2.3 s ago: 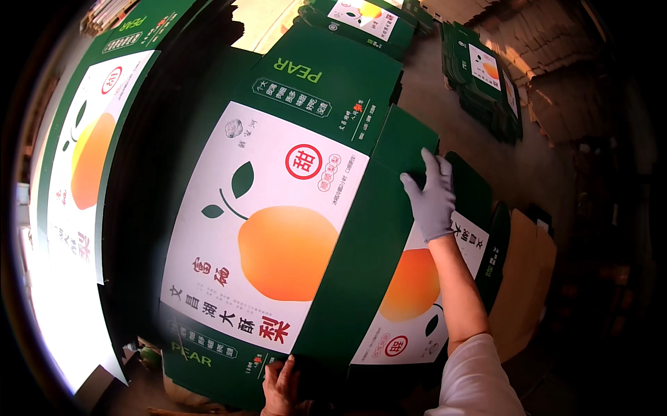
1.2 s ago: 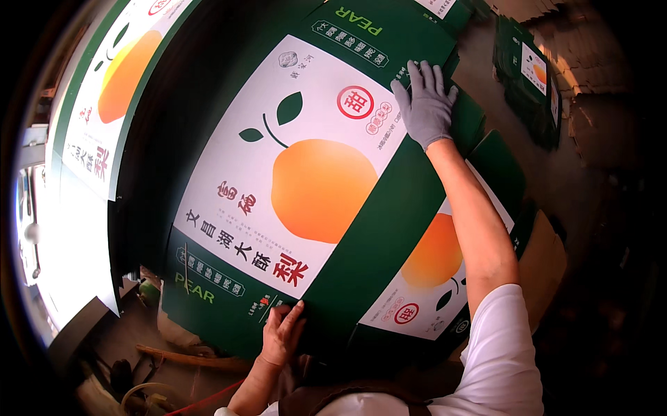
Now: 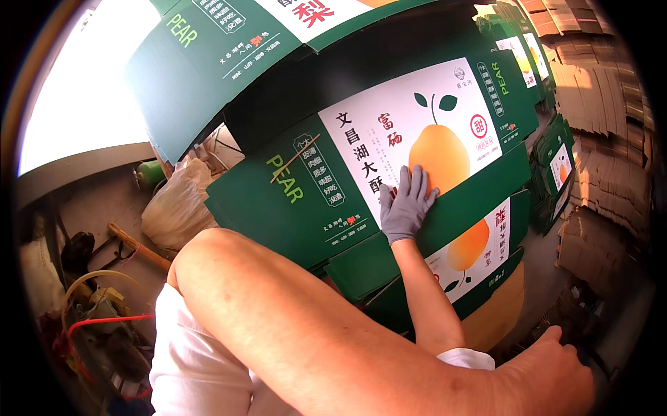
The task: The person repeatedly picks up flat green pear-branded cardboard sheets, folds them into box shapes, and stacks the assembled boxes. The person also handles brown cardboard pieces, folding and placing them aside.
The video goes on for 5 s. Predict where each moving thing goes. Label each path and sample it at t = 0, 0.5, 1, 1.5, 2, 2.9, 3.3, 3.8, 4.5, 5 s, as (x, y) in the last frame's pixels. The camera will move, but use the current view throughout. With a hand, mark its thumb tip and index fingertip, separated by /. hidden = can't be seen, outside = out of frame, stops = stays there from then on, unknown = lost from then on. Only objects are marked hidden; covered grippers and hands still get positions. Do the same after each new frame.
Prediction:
large green pear-printed cardboard sheet: (313, 12) (313, 12) (313, 12) outside (379, 54) (408, 114) (437, 148) stops
left hand: outside/(533, 402) outside (277, 196)/(268, 167) (177, 93)/(157, 75) (190, 196)/(178, 182) (231, 202)/(240, 193) (362, 271)/(364, 261) (376, 299)/(395, 286) stops
right hand: (383, 187)/(407, 168) (391, 186)/(415, 169) (392, 187)/(415, 169) (356, 59)/(356, 85) (372, 147)/(368, 150) (399, 243)/(389, 243) (435, 352)/(433, 353) (442, 356)/(437, 359) (460, 345)/(461, 353) (454, 352)/(456, 358)

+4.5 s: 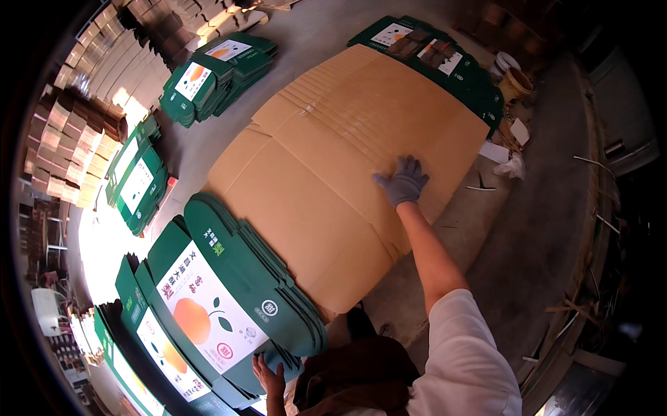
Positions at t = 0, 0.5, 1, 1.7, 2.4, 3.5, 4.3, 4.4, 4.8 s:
green box side panel with brown back: (307, 213) (309, 211) (311, 210) (146, 365) (152, 354) (191, 347) (190, 364) stops
left hand: (280, 367)/(260, 355) (280, 367)/(259, 355) (285, 369)/(262, 355) (308, 367)/(285, 347) (182, 389)/(197, 373) (230, 403)/(232, 401) (230, 395)/(217, 389) stops
right hand: (378, 177)/(402, 158) (401, 176)/(417, 160) (402, 198)/(416, 197) (345, 241)/(380, 240) (184, 382)/(190, 376) (159, 277)/(161, 266) (146, 268)/(145, 259) (145, 266)/(144, 257) (146, 260)/(146, 253)

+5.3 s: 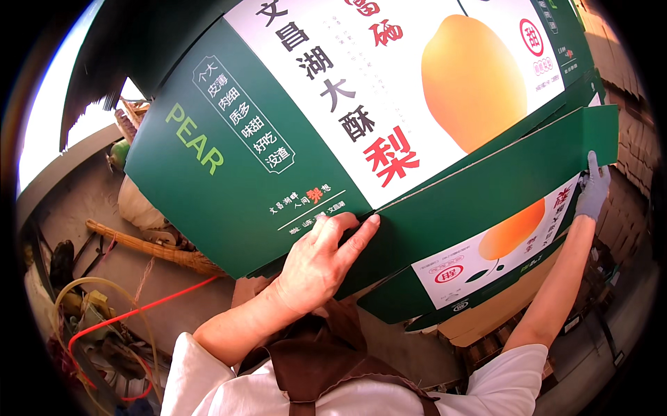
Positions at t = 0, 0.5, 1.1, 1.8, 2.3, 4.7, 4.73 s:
green box side panel with brown back: (490, 234) (491, 236) (486, 237) (485, 210) (487, 210) (494, 221) (492, 222)
left hand: (343, 248)/(375, 218) (344, 246)/(376, 217) (345, 244)/(371, 217) (329, 242)/(350, 219) (338, 243)/(352, 216) (329, 248)/(349, 224) (330, 248)/(349, 225)
right hand: (592, 152)/(591, 152) (591, 152)/(591, 153) (589, 155)/(591, 150) (574, 145)/(584, 145) (573, 140)/(583, 140) (526, 61)/(546, 48) (530, 59)/(550, 47)

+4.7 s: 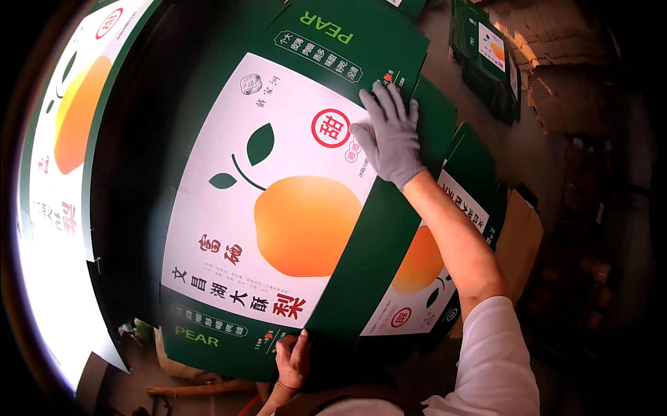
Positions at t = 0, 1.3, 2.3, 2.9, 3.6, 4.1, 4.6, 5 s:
large green pear-printed cardboard sheet: (76, 123) (76, 123) (111, 97) (296, 184) (227, 138) (268, 192) stops
green box side panel with brown back: (412, 265) (413, 251) (433, 260) stops
green box side panel with brown back: (521, 250) (521, 250) (521, 250) (521, 250) (521, 250) (521, 250) (489, 272) (501, 284)
left hand: (307, 345)/(305, 331) (310, 327)/(299, 322) (176, 369)/(147, 360) (198, 363)/(194, 348) (149, 328)/(146, 321) (516, 409)/(523, 408) (535, 413)/(538, 414) outside
right hand: (353, 128)/(367, 91) (261, 292)/(255, 262) (140, 148)/(150, 151) (364, 261)/(363, 252) (372, 306)/(376, 286) (468, 313)/(469, 312) (484, 311)/(481, 311) (501, 317)/(495, 315)

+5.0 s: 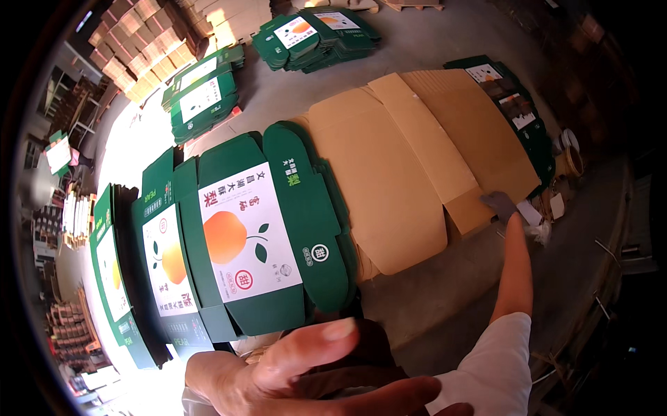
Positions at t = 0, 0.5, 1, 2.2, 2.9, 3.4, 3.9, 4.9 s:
green box side panel with brown back: (386, 175) (304, 193) (79, 249) (279, 254) (304, 264) (294, 260) (307, 265) (306, 268)
left hand: outside outside (243, 302)/(234, 289) (196, 239)/(185, 230) (260, 289)/(246, 263) (256, 279)/(244, 256) (251, 278)/(240, 254) (388, 318)/(391, 309)
right hand: (481, 195)/(483, 199) (497, 179)/(506, 188) unknown

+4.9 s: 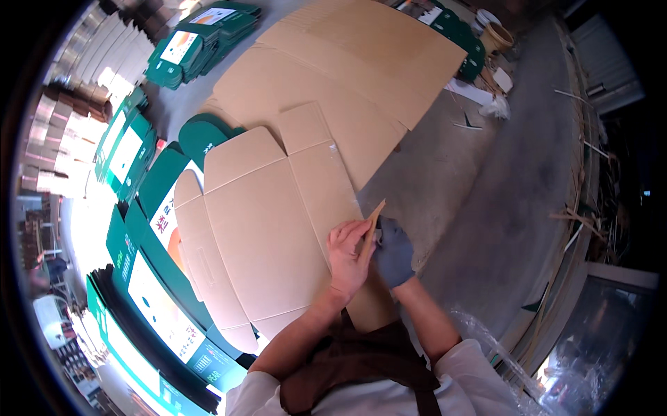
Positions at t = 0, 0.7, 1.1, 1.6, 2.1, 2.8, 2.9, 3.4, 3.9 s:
green box side panel with brown back: (271, 234) (271, 234) (279, 227) (292, 223) (294, 224) (290, 230) (297, 224) (292, 229) (290, 228)
pointed brown cardboard scrap: (372, 224) (368, 147) (363, 152) (383, 152) (389, 156) (416, 182) (413, 215) (403, 279) (406, 277)
left hand: (369, 237)/(367, 225) (293, 172)/(284, 151) (293, 119)/(275, 115) (308, 109)/(300, 114) (313, 105)/(305, 110) (309, 99)/(304, 108) (311, 93)/(307, 103) (304, 96)/(300, 107) (302, 100)/(299, 106)
right hand: (367, 236)/(373, 220) (353, 151)/(360, 166) (351, 162)/(363, 171) (371, 160)/(375, 159) (381, 164)/(386, 165) (401, 191)/(406, 193) (399, 220)/(402, 222) (399, 282)/(401, 277) (399, 280)/(401, 277)

